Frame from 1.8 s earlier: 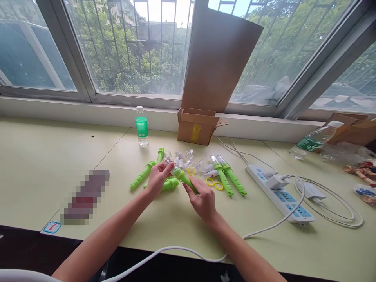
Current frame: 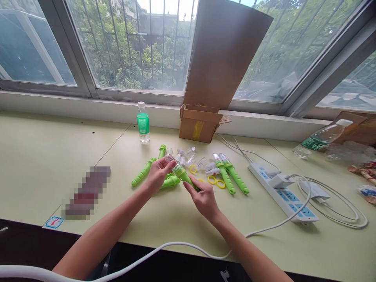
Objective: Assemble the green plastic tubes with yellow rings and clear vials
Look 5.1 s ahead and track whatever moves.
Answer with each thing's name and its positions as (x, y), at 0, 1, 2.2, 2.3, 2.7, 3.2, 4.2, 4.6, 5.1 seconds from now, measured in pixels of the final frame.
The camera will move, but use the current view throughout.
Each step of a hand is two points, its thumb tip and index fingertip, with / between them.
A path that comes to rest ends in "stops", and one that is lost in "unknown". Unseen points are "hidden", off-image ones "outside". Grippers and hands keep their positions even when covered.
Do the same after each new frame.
green plastic tube: (187, 179) (224, 169) (249, 170) (251, 169) (249, 168) (212, 182) (183, 175) (186, 179) (182, 184)
clear vial cap: (170, 161) (211, 148) (237, 153) (237, 150) (234, 148) (196, 160) (165, 157) (170, 155) (163, 161)
left hand: (176, 163)/(177, 163) (183, 172)/(181, 169) (181, 184)/(176, 180) (181, 184)/(175, 180) (181, 184)/(176, 180) (190, 179)/(187, 164) (167, 155)/(171, 153) (174, 163)/(180, 157) (171, 162)/(177, 152)
right hand: (185, 183)/(182, 182) (222, 172)/(223, 167) (246, 173)/(250, 167) (247, 172)/(252, 165) (244, 170)/(248, 163) (211, 185)/(208, 178) (180, 179)/(182, 185) (188, 179)/(183, 186) (183, 180)/(177, 189)

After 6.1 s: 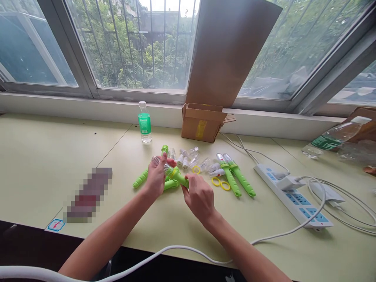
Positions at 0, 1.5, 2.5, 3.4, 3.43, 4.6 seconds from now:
green plastic tube: (183, 181) (200, 176) (196, 177) (196, 175) (195, 175) (189, 179)
clear vial cap: (160, 164) (166, 148) (170, 158) (160, 160) (161, 160) (170, 159)
white plastic insert: hidden (185, 144) (181, 156) (191, 155) (187, 156) (172, 161)
left hand: (166, 153)/(166, 159) (184, 151)/(174, 155) (186, 165)/(182, 158) (155, 142)/(166, 150) (155, 142)/(165, 150) (179, 159)/(175, 158)
right hand: (184, 182)/(184, 179) (195, 178)/(199, 175) (192, 181)/(194, 177) (194, 180)/(192, 181) (193, 180)/(191, 180) (190, 183)/(189, 182)

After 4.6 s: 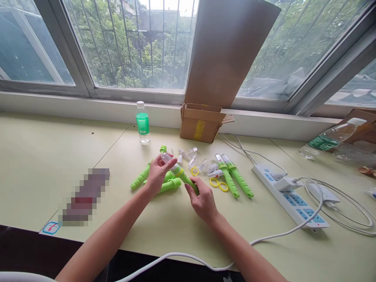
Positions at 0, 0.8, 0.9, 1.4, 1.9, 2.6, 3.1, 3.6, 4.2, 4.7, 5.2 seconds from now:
green plastic tube: (187, 180) (188, 181) (187, 181) (185, 181) (191, 179) (193, 178) (189, 180) (192, 177) (190, 176) (191, 188) (192, 178)
clear vial cap: (168, 160) (172, 160) (174, 161) (173, 161) (174, 159) (177, 156) (173, 161) stops
white plastic insert: (170, 162) (175, 163) (175, 163) (174, 163) (176, 162) (179, 159) (175, 163) stops
left hand: (177, 160)/(173, 159) (179, 163)/(174, 159) (180, 164)/(175, 160) (179, 162)/(179, 161) stops
right hand: (188, 185)/(187, 183) (185, 185)/(187, 185) (187, 184)/(185, 186) (185, 184)/(184, 187) (189, 182)/(189, 176) (187, 182)/(185, 181) (186, 183)/(183, 186) (190, 181)/(189, 173) (189, 180)/(185, 181) (188, 182)/(183, 192) (189, 184)/(185, 173)

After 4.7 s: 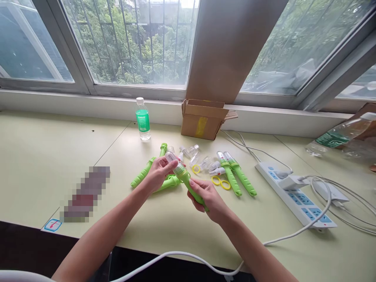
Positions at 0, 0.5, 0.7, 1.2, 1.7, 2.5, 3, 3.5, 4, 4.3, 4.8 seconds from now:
green plastic tube: (192, 188) (191, 178) (189, 177) (231, 161) (253, 172) (252, 180) stops
clear vial cap: (173, 160) (172, 158) (173, 158) (220, 138) (241, 158) (236, 158) stops
white plastic insert: (175, 163) (175, 162) (176, 162) (221, 141) (242, 159) (237, 159) stops
green plastic tube: (166, 183) (166, 183) (166, 183) (166, 183) (169, 183) (177, 183) (183, 178) (218, 168) (207, 163) (198, 167) (198, 173)
yellow ring: hidden hidden hidden (204, 184) (204, 184) (204, 184) (204, 185) (204, 185) (193, 181) (182, 163) (181, 170)
left hand: (179, 161)/(181, 162) (179, 161)/(181, 161) (179, 161)/(181, 161) (188, 178)/(187, 172) (183, 186)/(180, 179) (195, 186)/(196, 173) (188, 175)/(180, 161) (206, 205)/(207, 183) (194, 186)/(191, 189) (187, 168)/(183, 169) (184, 173)/(183, 164)
right hand: (189, 181)/(184, 190) (189, 183)/(186, 172) (187, 182)/(182, 173) (231, 164)/(230, 157) (252, 174)/(253, 173) (246, 170)/(249, 163) (183, 191)/(180, 181) (212, 170)/(212, 171) (201, 167)/(201, 169) (193, 172)/(193, 174) (194, 180)/(194, 179)

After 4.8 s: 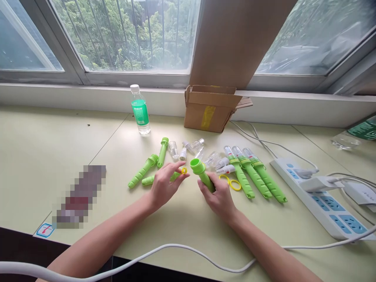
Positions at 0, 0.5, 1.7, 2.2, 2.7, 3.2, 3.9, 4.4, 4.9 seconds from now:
yellow ring: (183, 171) (186, 179) (181, 168) (182, 170) (191, 174) stops
left hand: (188, 175)/(187, 165) (195, 185)/(186, 180) (186, 176)/(183, 165) (187, 180)/(184, 168) (189, 182)/(191, 178) (190, 180)/(189, 180) (188, 180)/(192, 182) (190, 180)/(191, 179) (190, 179)/(193, 176)
right hand: (200, 182)/(200, 180) (198, 182)/(196, 179) (201, 185)/(195, 177) (203, 182)/(196, 172) (201, 181)/(194, 165) (203, 182)/(191, 170) (205, 183)/(192, 167) (204, 181)/(191, 170) (201, 182)/(193, 166)

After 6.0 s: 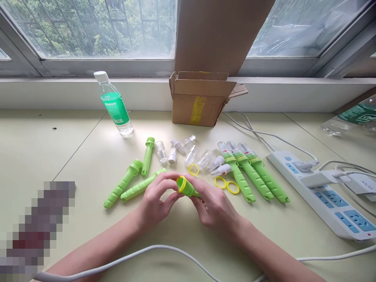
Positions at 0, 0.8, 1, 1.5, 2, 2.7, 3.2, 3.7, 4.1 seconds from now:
green plastic tube: (193, 192) (195, 197) (197, 209) (198, 212) (199, 212) (199, 208) (199, 209) (200, 209) (203, 209)
left hand: (179, 192)/(181, 192) (182, 196)/(179, 195) (182, 196)/(176, 192) (182, 192)/(177, 190) (183, 192)/(176, 188) (182, 194)/(175, 187) (186, 197)/(176, 185) (187, 199)/(175, 187) (187, 201)/(174, 191)
right hand: (192, 194)/(185, 176) (190, 202)/(181, 182) (186, 203)/(179, 177) (181, 209)/(179, 176) (181, 205)/(178, 174) (184, 199)/(176, 184) (188, 187)/(174, 185) (189, 186)/(175, 188) (190, 187)/(176, 188)

